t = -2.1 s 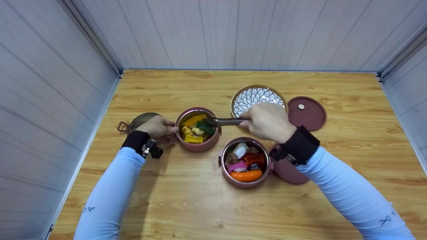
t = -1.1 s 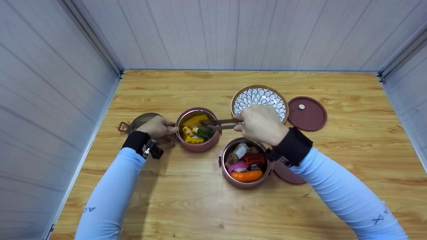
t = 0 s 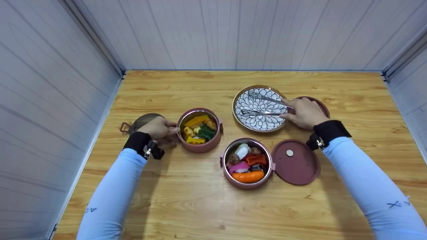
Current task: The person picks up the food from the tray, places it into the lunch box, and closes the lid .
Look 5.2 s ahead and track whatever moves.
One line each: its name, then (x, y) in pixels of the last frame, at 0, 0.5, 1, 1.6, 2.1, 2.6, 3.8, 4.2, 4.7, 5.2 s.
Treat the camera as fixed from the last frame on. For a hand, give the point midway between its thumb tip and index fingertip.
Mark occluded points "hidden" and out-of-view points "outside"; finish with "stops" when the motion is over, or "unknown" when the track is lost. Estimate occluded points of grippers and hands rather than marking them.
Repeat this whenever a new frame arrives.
metal tongs: (268, 105) (271, 108) (277, 109) stops
maroon lid with white valve: (295, 162) (295, 162) (295, 162) (296, 162) (299, 157) (285, 140) (247, 161) stops
left hand: (178, 128) (178, 127) (177, 126) (176, 127) (176, 123) (231, 133) (227, 147) (227, 148) (233, 155) (231, 156)
right hand: (278, 107) (286, 104) (312, 137) (308, 148) (315, 145) (304, 133) (263, 149) (264, 149) (261, 159) (259, 160)

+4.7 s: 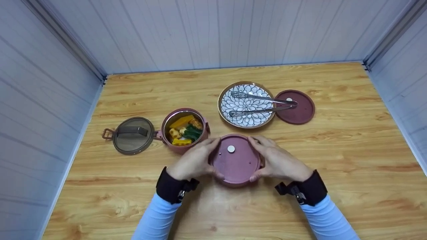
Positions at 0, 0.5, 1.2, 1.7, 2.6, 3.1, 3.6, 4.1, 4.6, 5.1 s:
maroon lid with white valve: (235, 159) (235, 159) (239, 155) (242, 153) stops
maroon lunch box bowl with carrot and other food: (235, 163) (235, 162) (239, 159) (242, 157) stops
left hand: (219, 154) (218, 155) (224, 153) (229, 152) (233, 152) unknown
right hand: (248, 156) (247, 157) (253, 152) (256, 149) (258, 150) (258, 150) (258, 150) (259, 150) (261, 149) (315, 109)

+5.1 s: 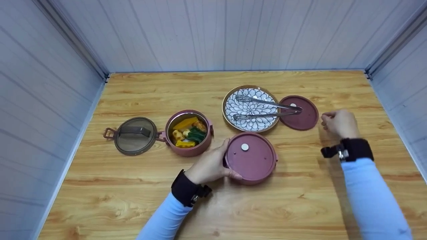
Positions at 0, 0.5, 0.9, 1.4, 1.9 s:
maroon lid with white valve: (298, 113) (298, 112) (306, 117) (333, 112) (302, 105)
left hand: (234, 155) (235, 155) (235, 155) (234, 154) (228, 139)
right hand: (319, 116) (316, 114) (324, 119) (350, 114) (322, 102)

